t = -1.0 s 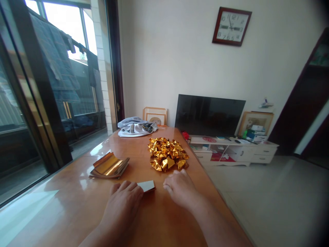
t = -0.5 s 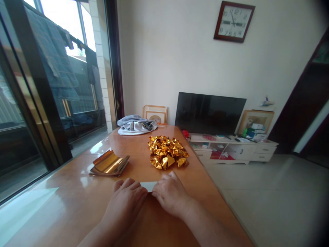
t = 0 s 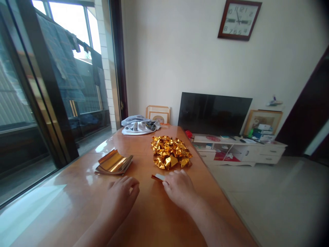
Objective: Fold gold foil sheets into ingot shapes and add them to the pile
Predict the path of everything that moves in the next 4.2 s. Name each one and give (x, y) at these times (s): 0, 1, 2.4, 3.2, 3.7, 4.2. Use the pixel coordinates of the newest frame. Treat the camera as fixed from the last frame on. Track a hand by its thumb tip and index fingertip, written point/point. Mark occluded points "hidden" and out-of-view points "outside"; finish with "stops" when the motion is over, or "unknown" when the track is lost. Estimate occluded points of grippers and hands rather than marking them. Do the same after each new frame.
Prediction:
gold foil sheet with white backing: (160, 178) (153, 201) (154, 208) (151, 209) (153, 204) (154, 196)
left hand: (137, 185)/(138, 189) (149, 190)/(147, 196) (146, 199)/(150, 202) (138, 203)/(148, 199) (150, 223)/(147, 206) (149, 196)/(148, 205)
right hand: (164, 182)/(166, 186) (161, 180)/(159, 171) (167, 195)/(163, 181) (166, 220)/(163, 208) (166, 216)/(163, 207) (162, 200)/(164, 200)

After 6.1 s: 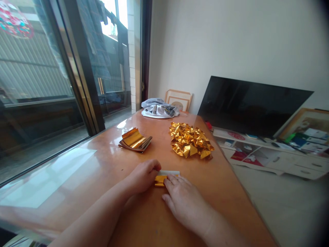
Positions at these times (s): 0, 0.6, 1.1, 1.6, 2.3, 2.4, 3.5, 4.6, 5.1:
gold foil sheet with white backing: (164, 178) (164, 178) (164, 177) (165, 177) (172, 177) (172, 177) (173, 177) (171, 177) (171, 179)
left hand: (155, 173)/(159, 173) (154, 171)/(156, 168) (152, 172)/(156, 170) (155, 177)/(162, 177) (160, 182)/(168, 185) (160, 182)/(169, 185) (162, 182)/(170, 184) (166, 180)/(169, 179) (165, 180)/(168, 180)
right hand: (164, 196)/(164, 182) (163, 197)/(164, 181) (163, 197)/(164, 181) (163, 196)/(164, 181) (185, 171)/(178, 166) (183, 171)/(176, 164) (184, 172)/(177, 163) (167, 216)/(170, 179) (167, 221)/(176, 182)

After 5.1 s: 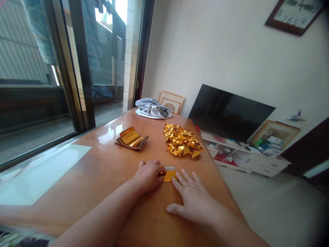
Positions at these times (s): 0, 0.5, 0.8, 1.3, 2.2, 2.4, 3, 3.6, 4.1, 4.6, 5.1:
gold foil sheet with white backing: (169, 175) (168, 175) (167, 175) (166, 175) (165, 175) (165, 174) (167, 176) (165, 176) (161, 175) (160, 174) (161, 172)
left hand: (163, 176)/(165, 176) (163, 177)/(165, 176) (160, 176)/(163, 178) (156, 174)/(163, 175) (156, 177)/(163, 175) (157, 177)/(164, 175) (159, 177)/(161, 179) (160, 178)/(161, 179) (152, 175)/(162, 167) (153, 183)/(159, 175) (149, 177)/(157, 174)
right hand: (167, 210)/(172, 178) (172, 190)/(171, 176) (172, 190)/(169, 185) (169, 195)/(165, 185) (164, 195)/(156, 184) (166, 197)/(154, 183) (180, 183)/(175, 178) (169, 180)/(164, 175) (162, 182)/(164, 178) (162, 179)/(162, 178) (163, 177)/(162, 180)

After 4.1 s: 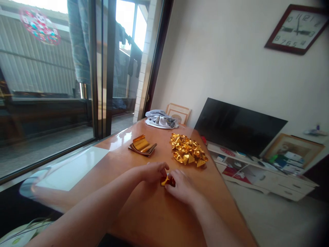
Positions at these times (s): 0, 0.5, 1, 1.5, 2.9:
left hand: (160, 178)/(169, 172) (160, 186)/(166, 179) (157, 179)/(164, 178) (160, 175)/(165, 173) (162, 175)/(165, 173)
right hand: (168, 186)/(170, 183) (169, 183)/(168, 182) (169, 181)/(168, 184) (172, 179)/(171, 178) (173, 187)/(169, 189)

